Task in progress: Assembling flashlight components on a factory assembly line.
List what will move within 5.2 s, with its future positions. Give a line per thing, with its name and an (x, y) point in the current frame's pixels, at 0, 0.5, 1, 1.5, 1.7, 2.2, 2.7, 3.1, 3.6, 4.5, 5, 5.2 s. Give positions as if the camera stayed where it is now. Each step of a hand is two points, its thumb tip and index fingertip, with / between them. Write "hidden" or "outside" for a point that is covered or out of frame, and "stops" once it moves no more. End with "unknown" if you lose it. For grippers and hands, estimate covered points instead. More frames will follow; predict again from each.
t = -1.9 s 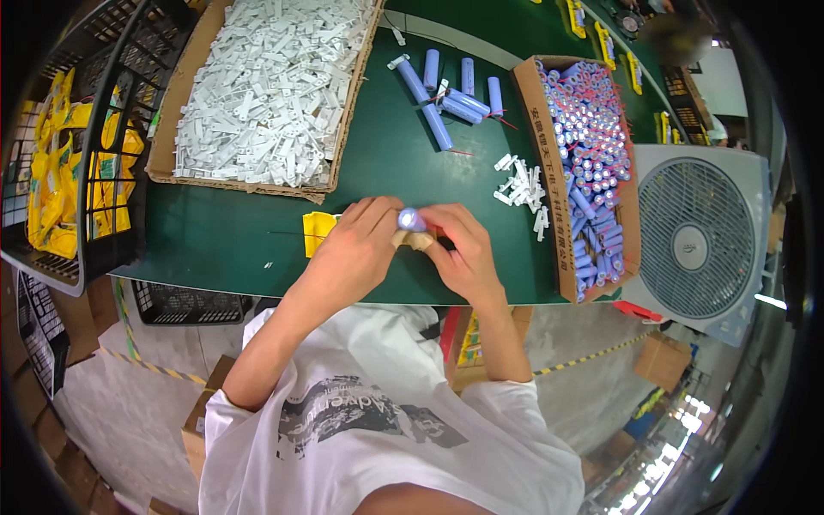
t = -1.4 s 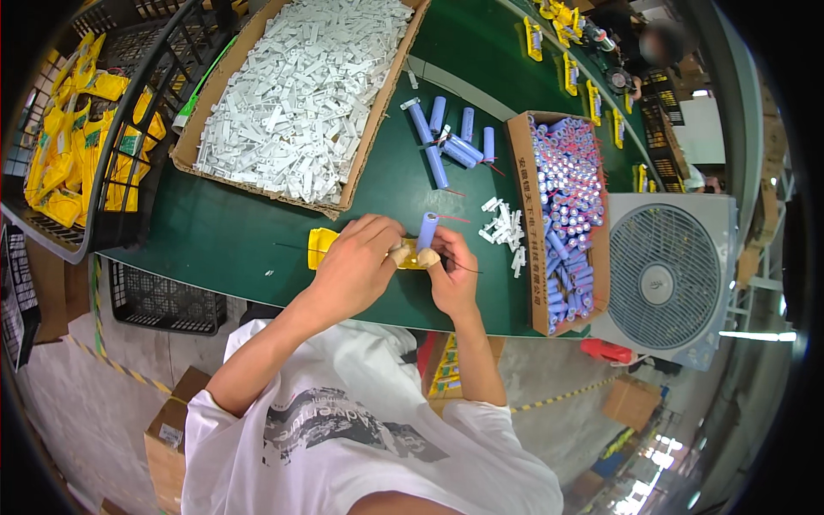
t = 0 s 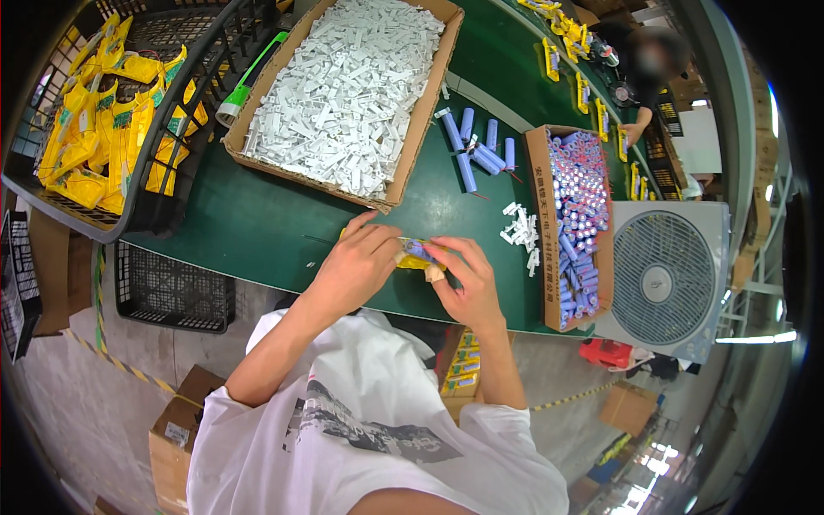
yellow flashlight housing: (393, 250) (393, 254) (390, 256) (413, 255) (505, 188) (395, 270) (395, 258) (382, 254) (386, 256) (384, 248) stops
purple battery with wires: (421, 251) (414, 257) (406, 260) (432, 262) (525, 213) (403, 273) (402, 264) (391, 262) (397, 263) (398, 255) stops
small white plastic clip: hidden hidden hidden hidden hidden hidden (481, 243) (428, 312) (436, 256) (431, 256) (422, 246) (423, 250)
left hand: (395, 256)/(395, 248) (382, 256)/(385, 250) (381, 260)/(380, 251) (333, 259)/(327, 228) (321, 243)/(316, 223) (399, 283)/(411, 262) (401, 272)/(408, 257) (390, 271)/(397, 258) (395, 275)/(400, 260) (393, 270)/(400, 254) (390, 259)/(396, 245) (387, 260)/(398, 248)
right hand: (433, 269)/(430, 247) (426, 267)/(418, 251) (407, 284)/(408, 256) (448, 277)/(445, 257) (514, 239)/(538, 214) (418, 290)/(426, 267) (466, 270)/(484, 248) (427, 328)/(435, 311) (439, 262)/(438, 248) (433, 258)/(434, 249) (423, 253)/(421, 231) (422, 259)/(419, 239)

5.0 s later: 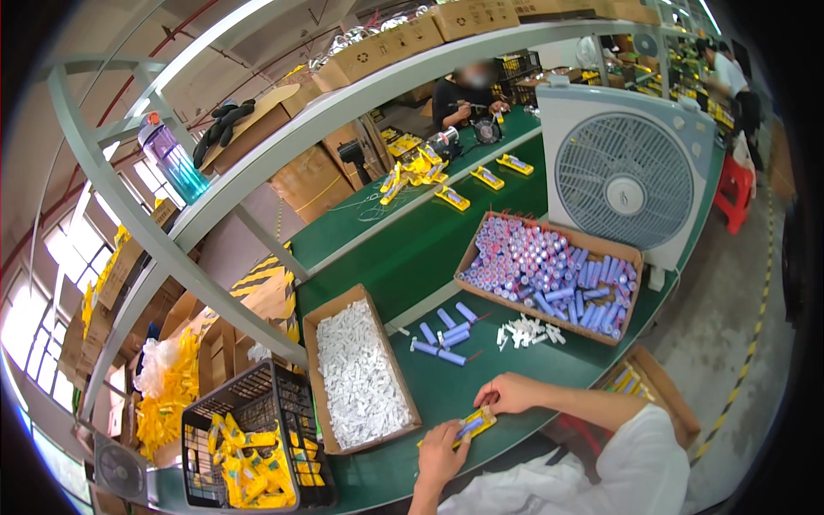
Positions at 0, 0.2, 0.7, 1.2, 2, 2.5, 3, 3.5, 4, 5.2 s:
yellow flashlight housing: (460, 430) (463, 433) (469, 420) (463, 367) (422, 222) (420, 212) (413, 223) stops
purple battery with wires: (470, 427) (475, 430) (480, 419) (477, 377) (426, 224) (423, 214) (412, 223) stops
yellow flashlight housing: hidden hidden hidden hidden hidden hidden hidden hidden (228, 444) (328, 445)
left hand: (466, 435)/(461, 427) (467, 437)/(462, 428) (458, 432)/(454, 423) (452, 380)/(450, 373) (413, 237)/(410, 239) (413, 224)/(404, 230) (397, 218)/(391, 214) (311, 365)/(311, 361) (253, 442)/(238, 433) (331, 448)/(297, 445)
right hand: (487, 412)/(475, 403) (488, 416)/(477, 408) (489, 413)/(485, 409) (470, 397)/(470, 390) (537, 385)/(538, 376) (543, 383)/(546, 376) (551, 375)/(553, 367) (528, 373)/(520, 351) (523, 360)/(518, 344) (442, 439)/(423, 403)

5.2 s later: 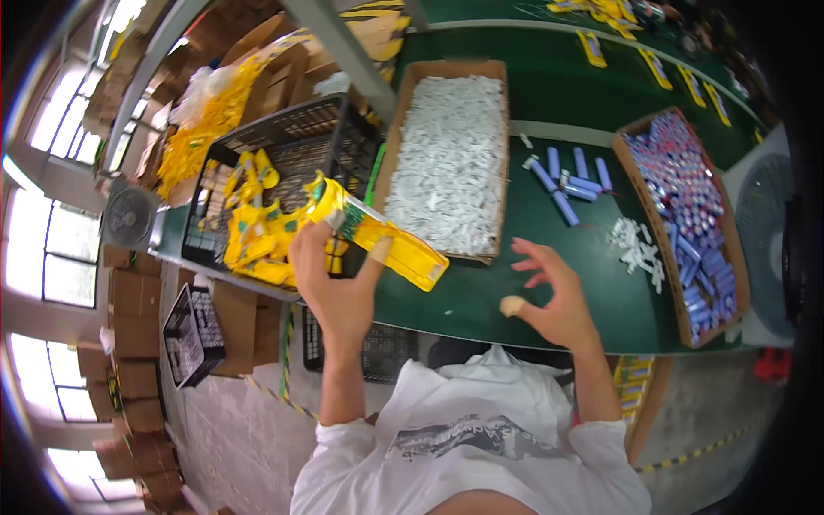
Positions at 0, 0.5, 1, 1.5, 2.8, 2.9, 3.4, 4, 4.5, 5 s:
yellow flashlight housing: (377, 236) (533, 280) (543, 301) (545, 290) (539, 287) (541, 283) (538, 289) (532, 297) (524, 307) (533, 288)
purple battery with wires: (604, 174) (604, 174) (604, 174) (604, 174) (603, 233) (583, 260) (567, 277) (559, 274) (559, 283) (565, 284)
left hand: (379, 242)/(336, 221) (526, 303)/(516, 267) (548, 323)/(550, 305) (550, 304)/(546, 293) (547, 290)/(540, 282) (552, 286)/(542, 285) (551, 292)/(544, 284) (541, 299)/(545, 289) (533, 315)/(529, 311) (537, 296)/(537, 287)
right hand: (511, 301)/(520, 244) (543, 314)/(555, 270) (557, 326)/(562, 288) (566, 314)/(565, 277) (613, 249)/(618, 239) (595, 277)/(603, 271) (577, 292)/(576, 267) (567, 292)/(569, 275) (563, 299)/(569, 282) (576, 297)/(570, 278)

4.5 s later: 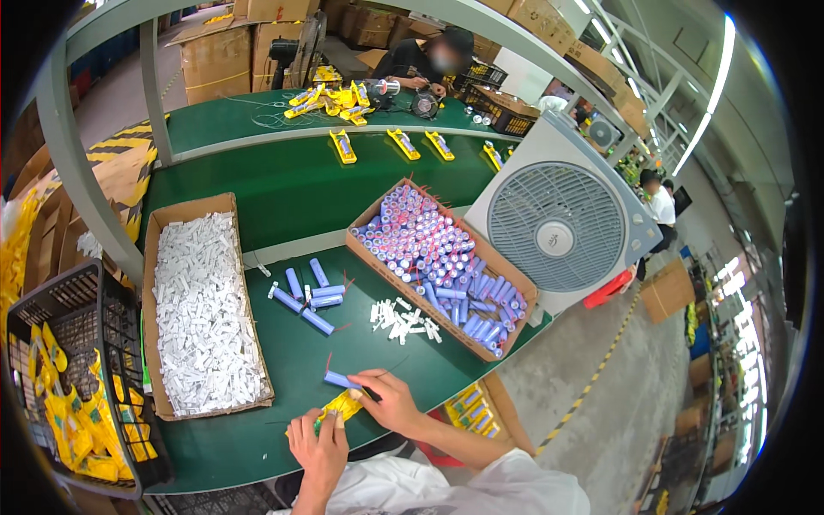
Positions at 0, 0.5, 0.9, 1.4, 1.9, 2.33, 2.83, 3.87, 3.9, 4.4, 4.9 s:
yellow flashlight housing: (324, 416) (312, 400) (308, 412) (307, 410) (311, 409) (333, 376) (271, 185) (332, 402) stops
purple battery with wires: (342, 381) (345, 381) (342, 390) (330, 397) (334, 396) (357, 371) (282, 193) (337, 406) stops
small white plastic clip: hidden hidden hidden hidden hidden hidden hidden (392, 367) (391, 374) (375, 390) (357, 389)
left hand: (336, 418)/(331, 417) (330, 402)/(325, 395) (326, 411)/(322, 405) (322, 416)/(317, 408) (315, 416)/(312, 407) (325, 419)/(312, 404) (323, 433)/(314, 419) (333, 417)/(322, 401) stops
right hand: (355, 391)/(351, 375) (365, 384)/(349, 372) (359, 391)/(344, 380) (345, 399)/(333, 391) (347, 406)/(327, 403) (375, 390)/(353, 379) (282, 216)/(288, 181) (392, 397)/(396, 372) (391, 401)/(394, 378) (384, 403)/(385, 393) (369, 404)/(367, 394)

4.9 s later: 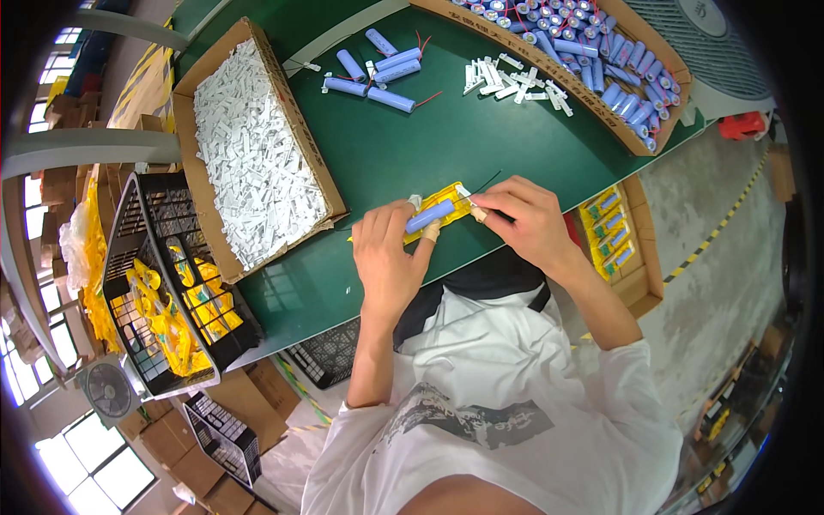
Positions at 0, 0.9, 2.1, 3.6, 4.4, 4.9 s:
yellow flashlight housing: (415, 216) (437, 210) outside outside stops
purple battery with wires: (429, 215) (437, 217) outside outside stops
yellow flashlight housing: hidden hidden hidden (148, 290) (387, 220) (383, 211)
purple battery with wires: (381, 44) (381, 44) (381, 44) (438, 187) (460, 146) (463, 168)
left hand: (433, 225)/(413, 210) (427, 259)/(412, 245) (183, 301)/(174, 295) (168, 284)/(156, 282) (356, 237)/(342, 237) (413, 211)/(392, 194)
right hand: (481, 213)/(477, 197) (511, 215)/(512, 205) outside (436, 188)/(444, 173) (462, 168)/(454, 142) (468, 186)/(461, 159)

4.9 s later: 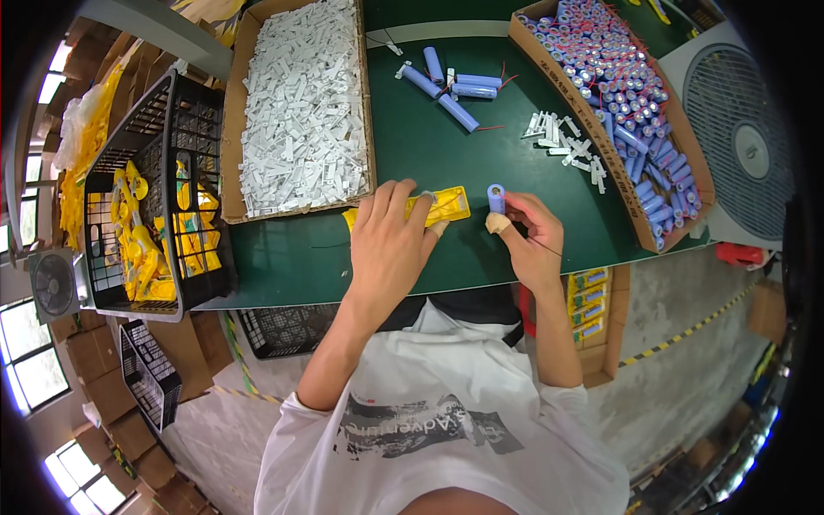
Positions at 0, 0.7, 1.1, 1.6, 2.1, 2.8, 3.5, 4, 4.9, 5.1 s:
yellow flashlight housing: (408, 211) (406, 217) (404, 218) (418, 214) (414, 216) (411, 219) (443, 181) hidden hidden (487, 203)
purple battery with wires: (497, 201) (436, 198) (425, 211) (430, 213) (431, 213) (429, 214) hidden hidden hidden (496, 215)
left hand: (436, 222)/(424, 199) (428, 211)/(424, 201) (401, 225)/(395, 219) (404, 228)/(397, 217) (410, 232)/(401, 221) (419, 234)/(413, 218) (459, 188)/(444, 180) (445, 180)/(432, 172) (450, 187)/(436, 178) (485, 207)/(470, 196)
right hand: (492, 219)/(496, 192) (459, 211)/(442, 188) (455, 218)/(433, 200) (440, 239)/(420, 208) (559, 197)/(570, 163) (523, 290)/(509, 281) (495, 211)/(484, 197) (439, 194)/(433, 181) (497, 183)/(498, 172) (505, 187)/(499, 179)

